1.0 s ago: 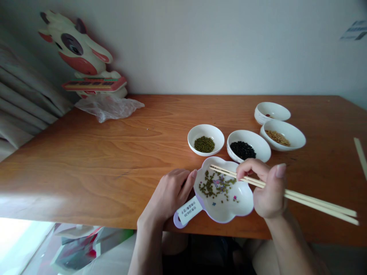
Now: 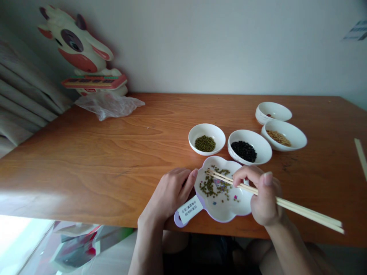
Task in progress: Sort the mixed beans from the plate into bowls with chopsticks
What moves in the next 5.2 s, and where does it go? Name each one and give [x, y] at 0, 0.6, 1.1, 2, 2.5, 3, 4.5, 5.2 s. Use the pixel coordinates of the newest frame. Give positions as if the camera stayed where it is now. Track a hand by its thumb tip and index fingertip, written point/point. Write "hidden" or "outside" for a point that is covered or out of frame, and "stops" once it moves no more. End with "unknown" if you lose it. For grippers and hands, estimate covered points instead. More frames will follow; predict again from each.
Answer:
pair of wooden chopsticks: [270, 198] [269, 200] [270, 200] [284, 176] [273, 202] [267, 196] [270, 194] [286, 188]
right hand: [265, 177]/[237, 190] [265, 180]/[238, 192] [265, 179]/[236, 192] [313, 155]/[249, 165] [275, 182]/[239, 192] [270, 176]/[237, 189] [271, 173]/[238, 190] [317, 163]/[257, 184]

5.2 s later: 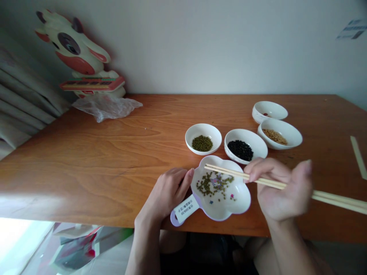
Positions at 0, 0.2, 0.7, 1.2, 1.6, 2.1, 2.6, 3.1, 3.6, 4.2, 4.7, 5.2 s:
pair of wooden chopsticks: [278, 186] [275, 167] [294, 204] [283, 201] [282, 204] [290, 207] [286, 205] [285, 207] [290, 205] [294, 191] [277, 196] [284, 198]
right hand: [307, 160]/[251, 182] [301, 142]/[247, 160] [301, 183]/[257, 192] [289, 182]/[249, 192] [279, 185]/[249, 195] [294, 188]/[254, 196] [289, 185]/[249, 194] [294, 190]/[249, 196] [297, 185]/[251, 194] [315, 170]/[253, 178] [283, 179]/[247, 190] [294, 180]/[251, 191]

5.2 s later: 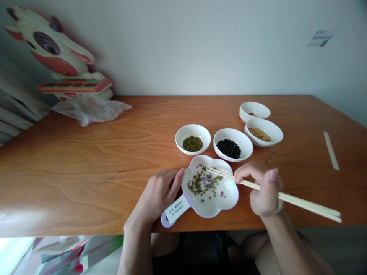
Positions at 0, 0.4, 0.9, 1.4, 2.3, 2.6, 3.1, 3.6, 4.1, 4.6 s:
pair of wooden chopsticks: [266, 191] [261, 162] [266, 189] [259, 185] [258, 182] [261, 186] [264, 187] [268, 185] [264, 171] [257, 187]
right hand: [274, 173]/[238, 187] [286, 139]/[232, 158] [273, 170]/[236, 183] [261, 167]/[232, 182] [264, 164]/[230, 180] [264, 168]/[233, 182] [267, 170]/[235, 183] [282, 167]/[239, 183] [284, 146]/[232, 161] [261, 170]/[230, 182]

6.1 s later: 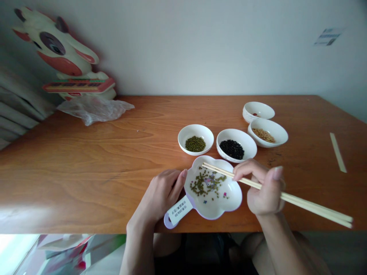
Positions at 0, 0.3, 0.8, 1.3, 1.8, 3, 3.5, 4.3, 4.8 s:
pair of wooden chopsticks: [270, 190] [256, 165] [262, 193] [252, 190] [261, 188] [252, 187] [259, 186] [258, 192] [259, 193]
right hand: [276, 169]/[235, 183] [271, 142]/[226, 158] [271, 174]/[233, 187] [256, 173]/[227, 186] [274, 170]/[233, 184] [249, 168]/[226, 183] [272, 169]/[231, 183] [268, 175]/[231, 190] [259, 175]/[230, 190]

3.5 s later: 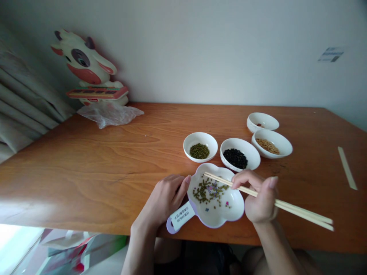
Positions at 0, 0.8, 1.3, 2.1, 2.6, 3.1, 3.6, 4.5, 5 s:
pair of wooden chopsticks: [261, 197] [260, 203] [261, 204] [275, 198] [287, 218] [292, 223] [261, 202] [254, 199] [256, 202]
right hand: [274, 180]/[234, 192] [270, 187]/[234, 199] [261, 186]/[232, 199] [309, 184]/[258, 194] [319, 203]/[283, 221] [322, 206]/[280, 222] [258, 181]/[233, 202] [253, 179]/[228, 199] [252, 182]/[227, 200]

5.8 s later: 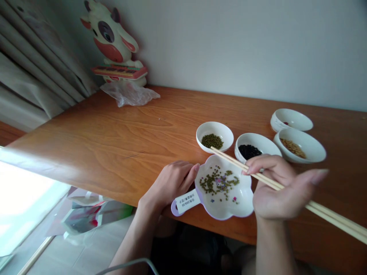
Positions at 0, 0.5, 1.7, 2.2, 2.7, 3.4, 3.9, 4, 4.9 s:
pair of wooden chopsticks: [281, 189] [270, 209] [292, 187] [274, 212] [264, 213] [282, 219] [286, 189] [293, 197] [294, 232]
right hand: [325, 166]/[249, 175] [287, 190]/[238, 203] [356, 174]/[265, 170] [297, 195]/[240, 204] [267, 195]/[232, 204] [302, 201]/[242, 204] [334, 170]/[254, 167] [338, 177]/[256, 176] [313, 219]/[250, 214]

